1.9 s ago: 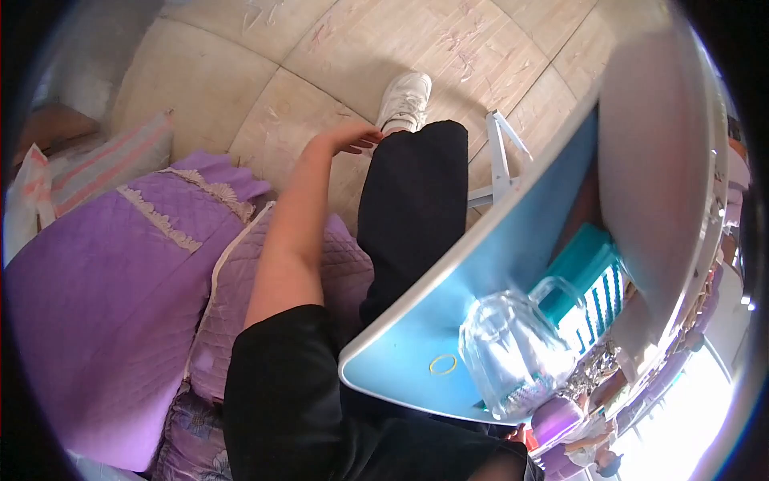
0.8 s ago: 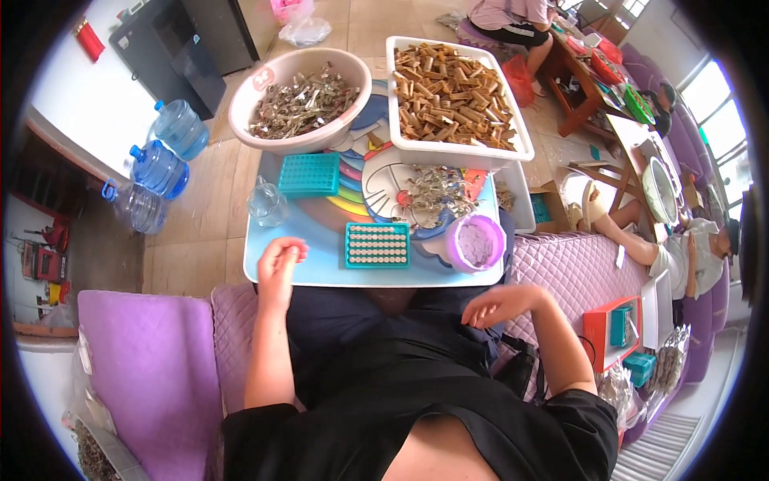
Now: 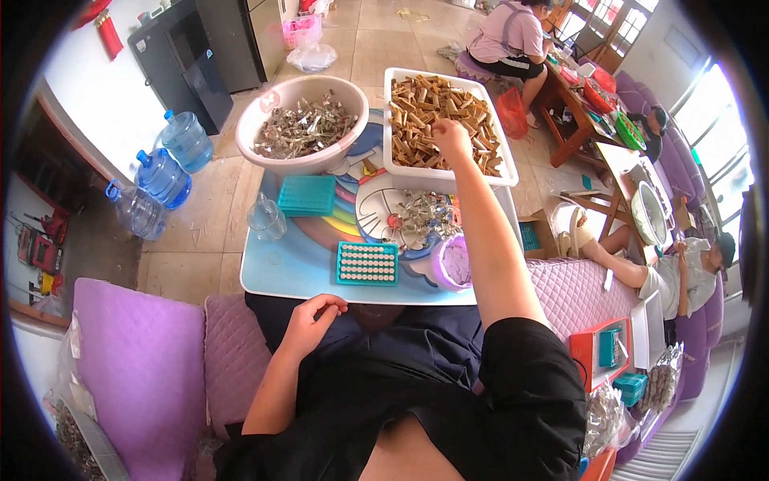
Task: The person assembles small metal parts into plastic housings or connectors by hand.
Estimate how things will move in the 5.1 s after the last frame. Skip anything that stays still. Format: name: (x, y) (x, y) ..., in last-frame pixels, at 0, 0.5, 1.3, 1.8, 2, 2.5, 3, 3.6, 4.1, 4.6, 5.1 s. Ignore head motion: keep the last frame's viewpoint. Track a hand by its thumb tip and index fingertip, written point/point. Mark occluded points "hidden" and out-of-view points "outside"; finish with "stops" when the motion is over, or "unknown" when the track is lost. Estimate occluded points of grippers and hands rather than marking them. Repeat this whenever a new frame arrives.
brown plastic housing half: hidden hidden hidden (349, 281) (343, 288) (327, 297) (342, 275) (346, 281) (353, 296) (358, 304) (360, 292)
coiled silver LED wire bundle: hidden hidden hidden hidden hidden (407, 186) (400, 299) (404, 309) (422, 318) (428, 320) (413, 323)
left hand: (335, 308)/(342, 304) (324, 319)/(313, 284) (325, 310)/(315, 278) (356, 289)/(359, 269) (351, 291)/(355, 284) (330, 292)/(333, 287) (363, 275)/(367, 263) (363, 276)/(367, 276) (381, 295)/(376, 293) (386, 303)/(389, 291) (378, 291)/(381, 289)
right hand: (433, 129)/(435, 126) (473, 124)/(470, 120) (451, 108)/(452, 106) (378, 246)/(369, 233) (390, 227)/(380, 228) (410, 188)/(411, 188) (382, 281)/(380, 280) (397, 290)/(386, 282) (394, 297)/(395, 297) (398, 303)/(403, 303) (393, 297)/(392, 290)

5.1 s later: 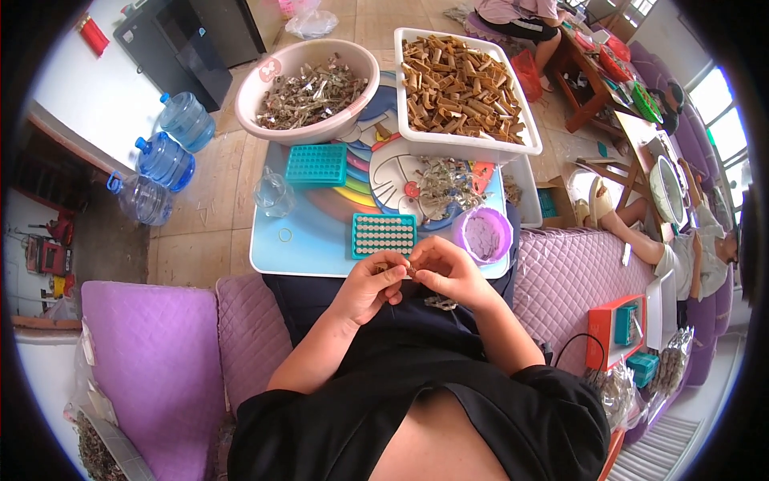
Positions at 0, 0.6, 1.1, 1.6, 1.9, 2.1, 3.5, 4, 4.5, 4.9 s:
brown plastic housing half: (382, 269) (396, 275) (407, 279) (384, 262) (390, 274) (393, 280) (392, 260) (397, 275) (394, 263) (397, 269)
coiled silver LED wire bundle: (440, 303) (431, 300) (433, 303) (429, 301) (422, 310) (424, 308) (422, 297) (412, 303) stops
left hand: (401, 269)/(405, 266) (406, 270)/(415, 266) (400, 264)/(409, 262) (372, 256)/(391, 242) (400, 286)/(402, 251) (406, 296)/(407, 258) (393, 268)/(396, 240) (397, 288)/(399, 258) (395, 266)/(398, 246) (383, 260)/(388, 251)
right hand: (418, 276)/(417, 267) (419, 275)/(422, 266) (419, 276)/(419, 264) (427, 258)/(431, 253) (408, 281)/(408, 275) (408, 287)/(408, 280) (404, 269)/(403, 261) (405, 281)/(406, 279) (405, 285)/(407, 246) (406, 281)/(405, 247)

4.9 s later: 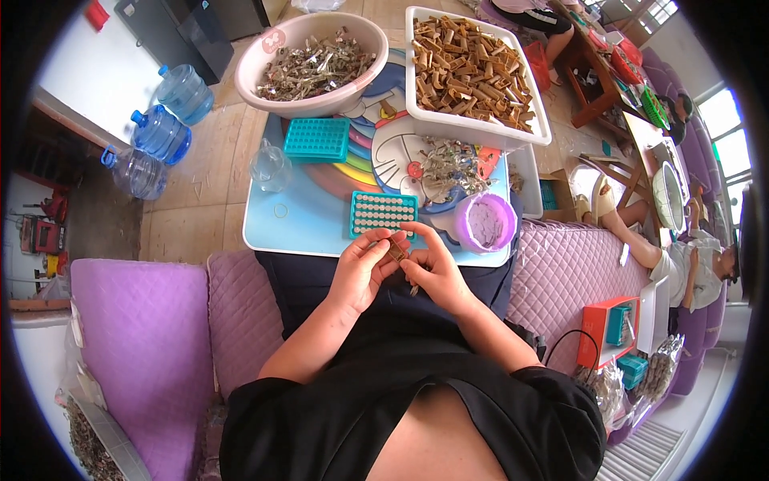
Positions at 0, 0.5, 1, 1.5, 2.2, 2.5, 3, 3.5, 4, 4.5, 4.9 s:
brown plastic housing half: (396, 251) (395, 249) (365, 242) (370, 244) (382, 249) (383, 255) (375, 251) (377, 249) (377, 249) (390, 252) (386, 249)
coiled silver LED wire bundle: (413, 289) (414, 289) (387, 266) (383, 275) stops
left hand: (382, 241)/(388, 233) (385, 247)/(384, 236) (352, 235)/(362, 227) (359, 236)/(363, 225) (375, 241)/(381, 229) (376, 244)/(382, 233) (366, 240)/(376, 232) (366, 237)/(375, 230) (366, 238)/(375, 230) (385, 249)/(387, 232) (389, 255)/(389, 234)
right hand: (405, 264)/(406, 229) (402, 263)/(403, 227) (413, 212)/(412, 202) (410, 211)/(410, 204) (392, 244)/(390, 236) (388, 245)/(383, 234) (415, 219)/(412, 210) (415, 217)/(416, 215) (415, 219)/(415, 212) (400, 248)/(400, 240) (399, 251)/(398, 241)

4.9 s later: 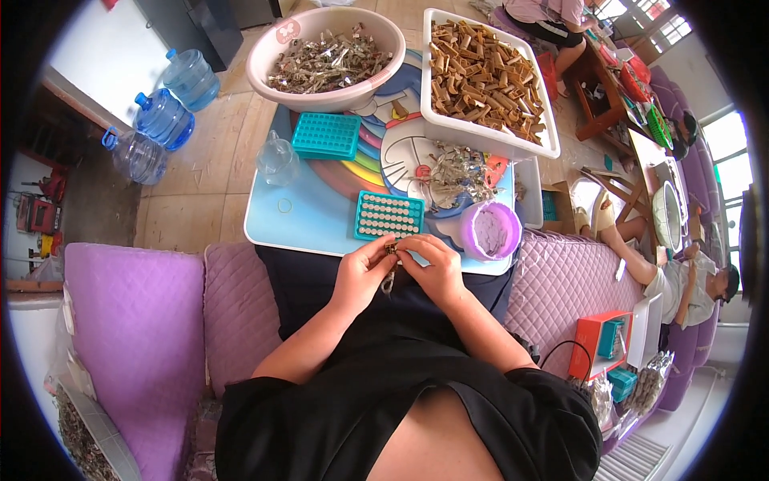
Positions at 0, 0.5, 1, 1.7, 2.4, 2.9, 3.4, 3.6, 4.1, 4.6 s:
brown plastic housing half: (392, 251) (401, 268) (393, 265) (388, 249) (376, 236) (388, 240) (395, 243) (393, 252) (396, 254) (397, 259)
coiled silver LED wire bundle: (388, 283) (398, 294) (403, 293) (399, 279) (389, 274) (405, 275) (399, 269) (403, 272) (413, 279) (424, 288)
brown plastic housing cover: hidden hidden hidden hidden (479, 85) (396, 241) (398, 242) (397, 250) (399, 253) (402, 259)
left hand: (393, 258)/(394, 236) (402, 274)/(407, 250) (379, 258)/(394, 245) (367, 246)/(379, 231) (360, 236)/(373, 220) (376, 243)/(383, 226) (392, 250)/(394, 231) (402, 259)/(403, 235) (405, 265)/(402, 237) (407, 270)/(408, 243)
right hand: (404, 254)/(404, 245) (411, 266)/(408, 245) (543, 365)/(559, 353) (616, 437)/(609, 437) (488, 95)/(493, 92) (406, 254)/(411, 233) (404, 260)/(409, 239) (398, 262)/(399, 241) (403, 278)/(409, 230) (418, 251)/(411, 226)

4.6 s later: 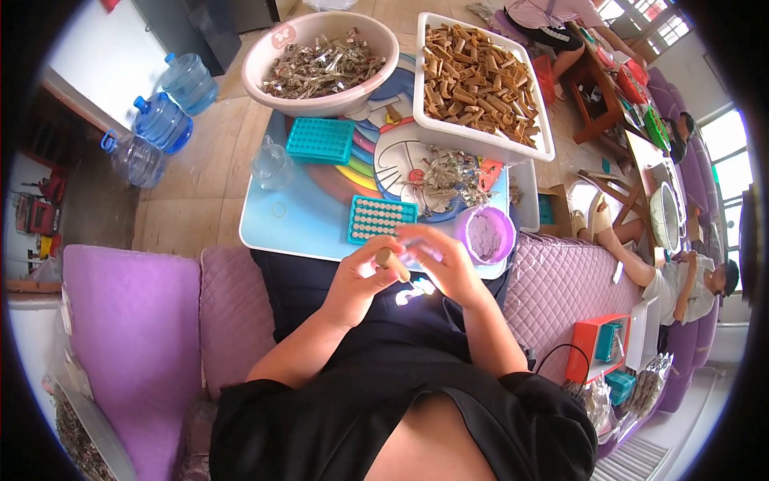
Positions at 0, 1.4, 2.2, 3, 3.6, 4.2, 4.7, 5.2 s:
brown plastic housing half: (389, 262) (383, 283) (400, 262) (403, 263) hidden hidden hidden hidden
coiled silver LED wire bundle: (416, 291) (387, 320) (384, 311) (390, 316) hidden hidden hidden hidden
brown plastic housing cover: (394, 262) (386, 283) (402, 261) (406, 262) hidden hidden hidden hidden
left hand: (399, 274)/(400, 247) (404, 298)/(399, 292) (398, 270)/(416, 248) (403, 272)/(416, 247) (399, 264)/(416, 232) (384, 280)/(427, 264) outside outside
right hand: (410, 255)/(404, 229) (473, 235)/(476, 226) (419, 270)/(423, 264) (420, 263)/(421, 254) (549, 228)/(538, 225) (570, 177)/(574, 174) (467, 95)/(462, 91) (459, 101)/(449, 94)

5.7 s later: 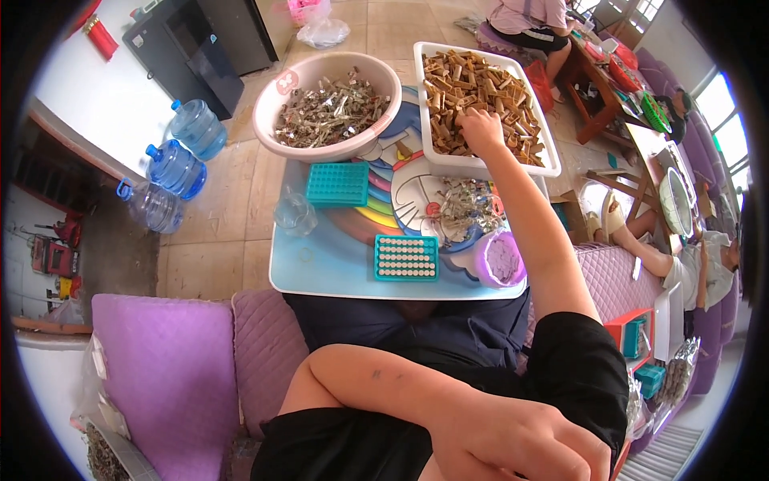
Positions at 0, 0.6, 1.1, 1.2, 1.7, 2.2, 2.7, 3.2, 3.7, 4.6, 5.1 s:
brown plastic housing half: hidden hidden hidden hidden (407, 288) (385, 291) (391, 296) (402, 322) (409, 315) (422, 304) (428, 309)
coiled silver LED wire bundle: hidden hidden hidden hidden hidden (430, 216) (439, 282) (442, 324) (456, 318) (415, 349) (420, 339)
left hand: outside (468, 341)/(465, 341) (432, 317)/(430, 315) (423, 308)/(425, 304) (406, 291)/(416, 275) (388, 295)/(397, 285) (421, 294)/(417, 283) (430, 321)/(429, 314) (424, 308)/(426, 305) (423, 320)/(423, 293) (428, 318)/(439, 298)
right hand: (466, 130)/(459, 126) (481, 129)/(480, 122) (460, 150)/(453, 138) (461, 146)/(457, 134) (420, 273)/(413, 255) (443, 226)/(445, 226) (458, 273)/(453, 275) (455, 322)/(461, 311) (436, 320)/(438, 308) (433, 314)/(435, 310) (439, 312)/(426, 297)

